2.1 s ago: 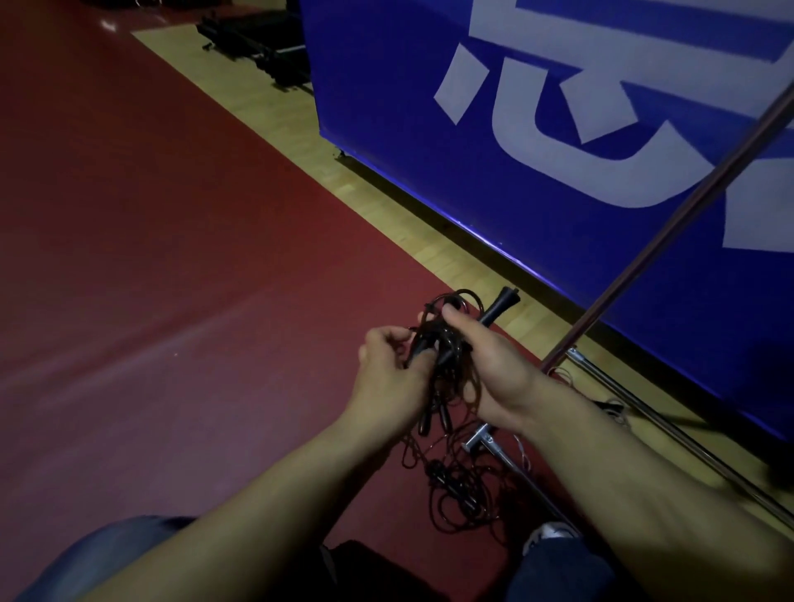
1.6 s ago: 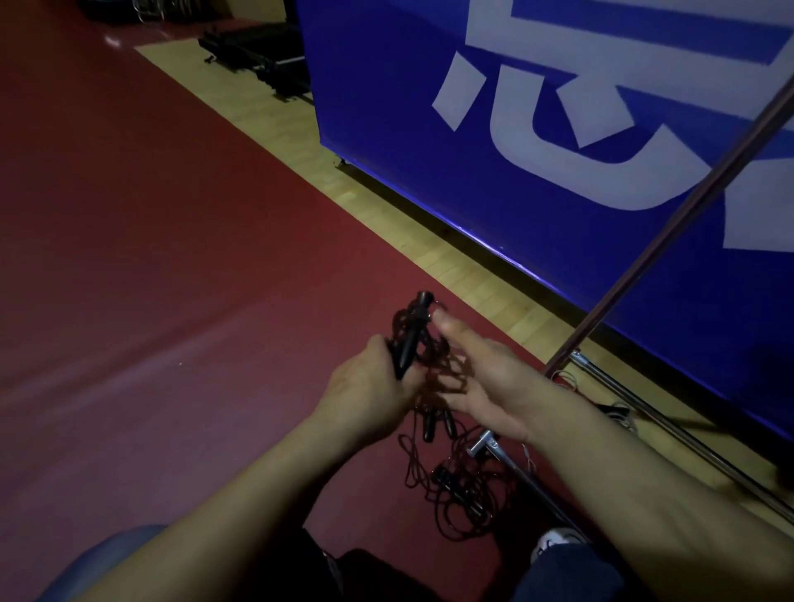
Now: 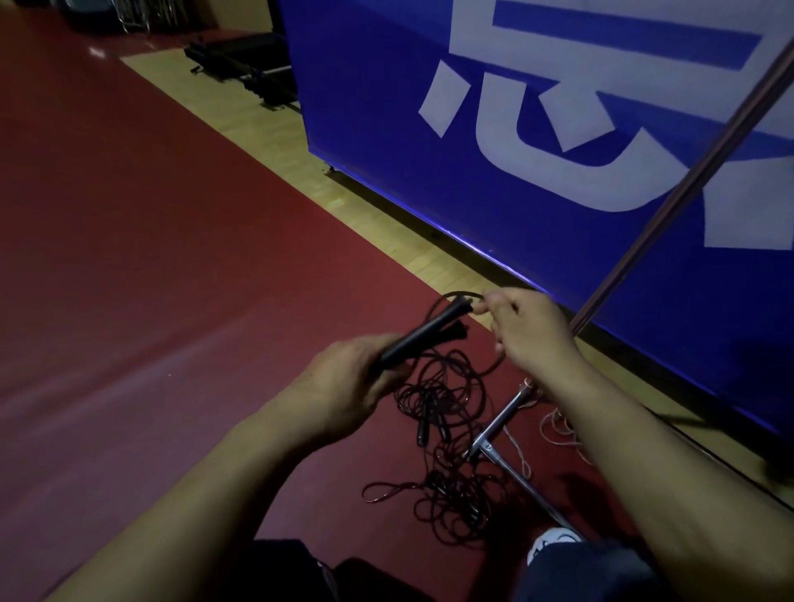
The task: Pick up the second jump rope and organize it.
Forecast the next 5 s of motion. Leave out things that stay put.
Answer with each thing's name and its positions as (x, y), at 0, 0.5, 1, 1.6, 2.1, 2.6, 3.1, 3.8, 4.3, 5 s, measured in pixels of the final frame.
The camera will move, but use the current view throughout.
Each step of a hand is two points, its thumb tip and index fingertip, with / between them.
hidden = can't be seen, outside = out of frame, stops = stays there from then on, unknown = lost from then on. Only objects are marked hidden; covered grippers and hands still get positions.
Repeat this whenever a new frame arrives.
black jump rope: (428, 338) (326, 332) (295, 314) (326, 324) (418, 338) (386, 391) (413, 315) (412, 264) (421, 420) (406, 396)
left hand: (406, 362)/(416, 368) (302, 297)/(306, 306) (275, 280)/(272, 289) (294, 302)/(321, 314) (423, 336)/(421, 326) (388, 314)/(414, 319) (387, 338)/(381, 366) (311, 280)/(325, 289) (408, 372)/(438, 373) (379, 398)/(379, 400)
right hand: (491, 284)/(475, 312) (437, 307)/(408, 289) (465, 295)/(503, 287) (410, 349)/(398, 350) (427, 339)/(407, 339) (473, 317)/(471, 317) (568, 183)/(561, 172) (750, 217)/(733, 193) (502, 357)/(485, 299) (451, 363)/(458, 399)

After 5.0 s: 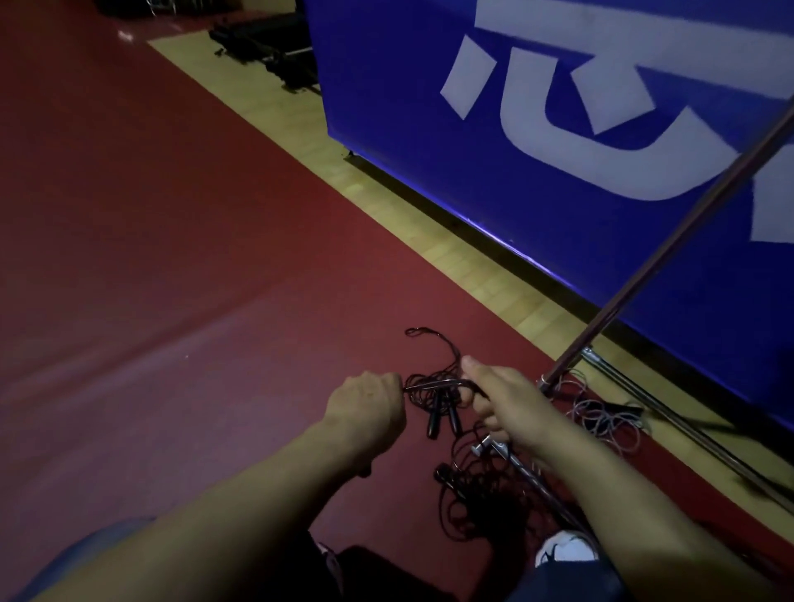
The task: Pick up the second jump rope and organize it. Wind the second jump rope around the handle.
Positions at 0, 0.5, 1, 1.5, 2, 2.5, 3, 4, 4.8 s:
black jump rope: (412, 391) (400, 439) (395, 400) (447, 340) (467, 391) (455, 457) (420, 331) (459, 427) (416, 329)
left hand: (384, 392)/(384, 393) (404, 412)/(396, 408) (386, 362)/(379, 369) (406, 297)/(423, 328) (435, 338)/(450, 378) (453, 408)/(441, 456) (376, 297)/(405, 331) (431, 360)/(440, 413) (374, 301)/(391, 328)
right hand: (460, 359)/(466, 398) (471, 355)/(463, 392) (466, 348)/(445, 377) (417, 408)/(397, 421) (467, 356)/(465, 354) (474, 352)/(477, 351) (409, 396)/(423, 397) (479, 343)/(460, 350) (417, 380)/(423, 394)

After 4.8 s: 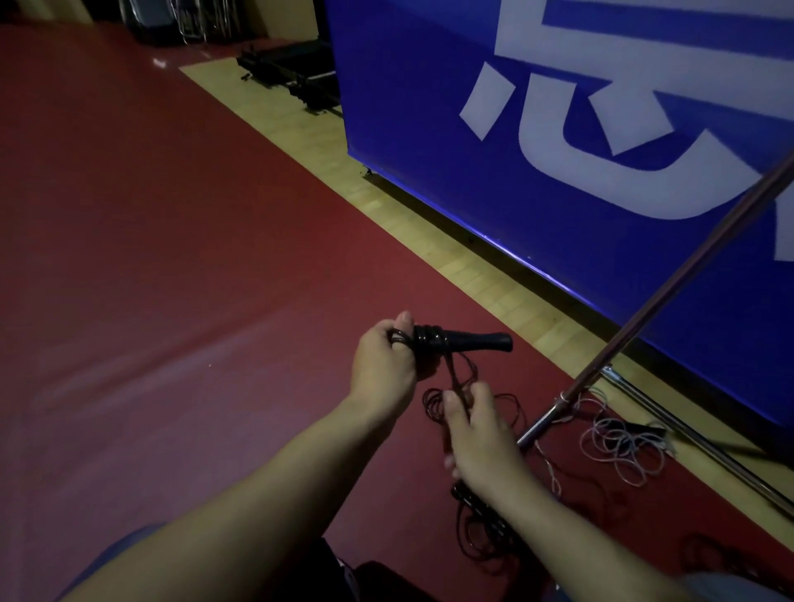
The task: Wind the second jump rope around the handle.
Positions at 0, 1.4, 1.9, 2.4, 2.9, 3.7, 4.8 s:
black jump rope: (444, 341) (481, 404) (448, 370) (429, 318) (408, 287) (391, 287) (382, 300)
left hand: (405, 314)/(420, 340) (455, 347)/(473, 387) (419, 333)/(431, 367) (384, 306)/(412, 321) (362, 270)/(396, 282) (343, 276)/(375, 291) (343, 285)/(369, 301)
right hand: (445, 391)/(451, 405) (470, 365)/(454, 378) (483, 378)/(481, 371) (452, 384)/(437, 410) (420, 400)/(411, 427) (468, 367)/(454, 331) (428, 358)/(421, 327)

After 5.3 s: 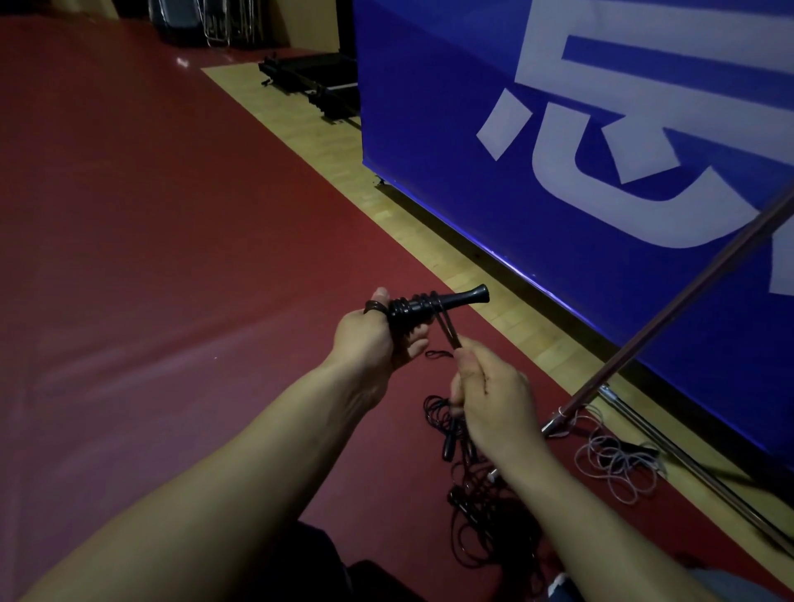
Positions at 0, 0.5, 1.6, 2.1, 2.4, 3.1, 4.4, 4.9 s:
black jump rope: (422, 308) (438, 315) (463, 326) (431, 306) (471, 379) (421, 329) (440, 369) (423, 325)
left hand: (385, 291)/(404, 307) (398, 290)/(423, 307) (428, 298)/(459, 321) (393, 284)/(428, 298) (441, 323)/(467, 355) (388, 306)/(401, 318) (417, 314)/(423, 345) (376, 298)/(396, 314)
right hand: (460, 347)/(447, 326) (471, 329)/(438, 345) (459, 326)/(449, 356) (432, 391)/(410, 403) (477, 359)/(459, 346) (431, 395)/(433, 377) (495, 374)/(468, 333) (439, 376)/(431, 400)

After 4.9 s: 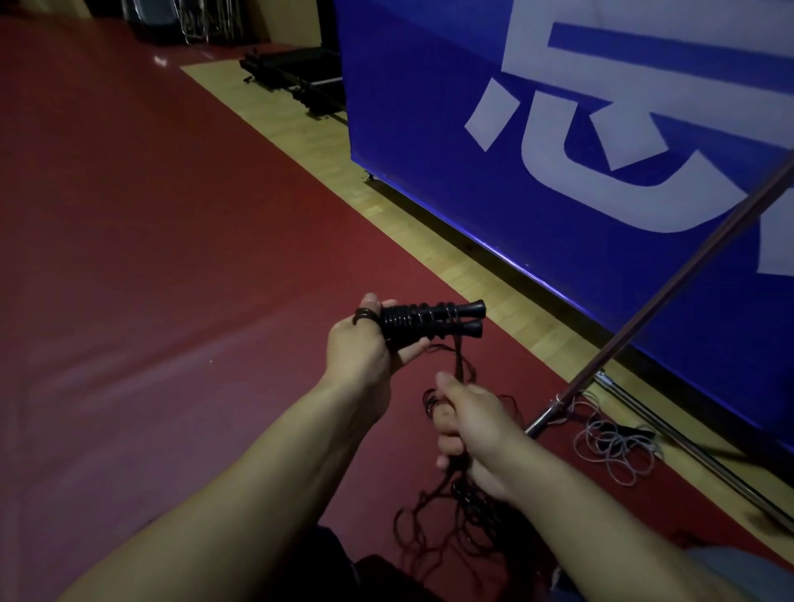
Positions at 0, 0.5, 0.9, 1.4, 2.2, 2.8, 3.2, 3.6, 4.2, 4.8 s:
black jump rope: (422, 320) (400, 302) (446, 333) (439, 346) (412, 318) (415, 319) (430, 324) (440, 319) (442, 324) (418, 292)
left hand: (374, 294)/(395, 310) (364, 294)/(372, 294) (406, 293)/(426, 312) (395, 298)/(417, 323) (365, 305)/(380, 307) (375, 322)/(379, 308) (381, 309)/(391, 312) (400, 281)/(417, 301) (412, 285)/(443, 296) (385, 266)/(414, 268)
right hand: (440, 370)/(433, 395) (440, 365)/(426, 367) (473, 344)/(459, 341) (489, 356)/(491, 347) (464, 344)/(457, 359) (461, 333)/(449, 352) (485, 311)/(468, 301) (468, 322)/(443, 334) (467, 324)/(450, 383) (464, 343)/(440, 363)

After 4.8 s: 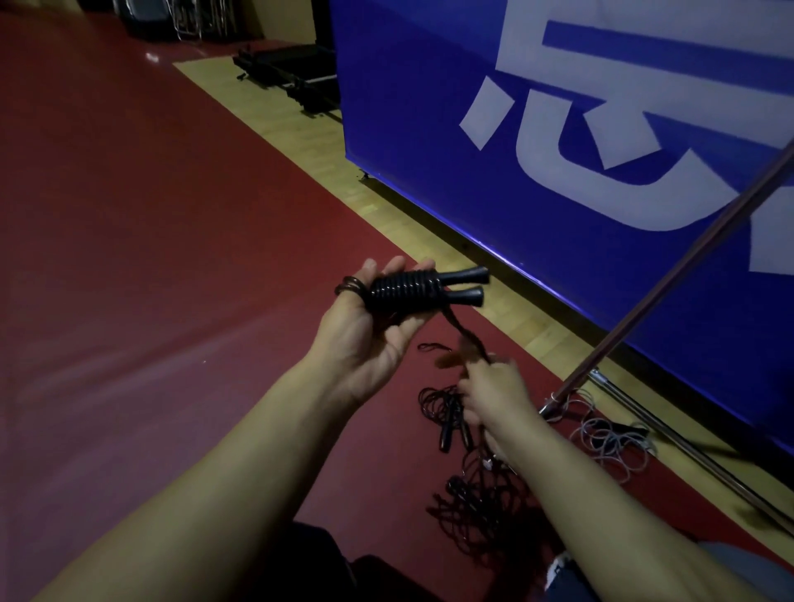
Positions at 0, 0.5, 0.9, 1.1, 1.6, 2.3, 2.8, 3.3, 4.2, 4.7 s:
black jump rope: (412, 290) (413, 315) (443, 369) (423, 348) (407, 323) (382, 290) (394, 305) (389, 307) (413, 351) (400, 334)
left hand: (378, 265)/(407, 267) (392, 282)/(414, 285) (427, 318)/(448, 341) (394, 315)/(418, 324) (373, 301)/(397, 305) (351, 281)/(372, 271) (364, 279)/(384, 287) (366, 287)/(374, 283) (379, 325)/(386, 317) (372, 320)/(377, 311)
right hand: (458, 342)/(434, 362) (466, 354)/(443, 362) (530, 345)/(491, 316) (479, 356)/(474, 342) (445, 362)/(428, 392) (450, 346)/(435, 333) (460, 357)/(437, 344) (425, 371)/(426, 397) (473, 354)/(476, 347) (431, 363)/(409, 391)

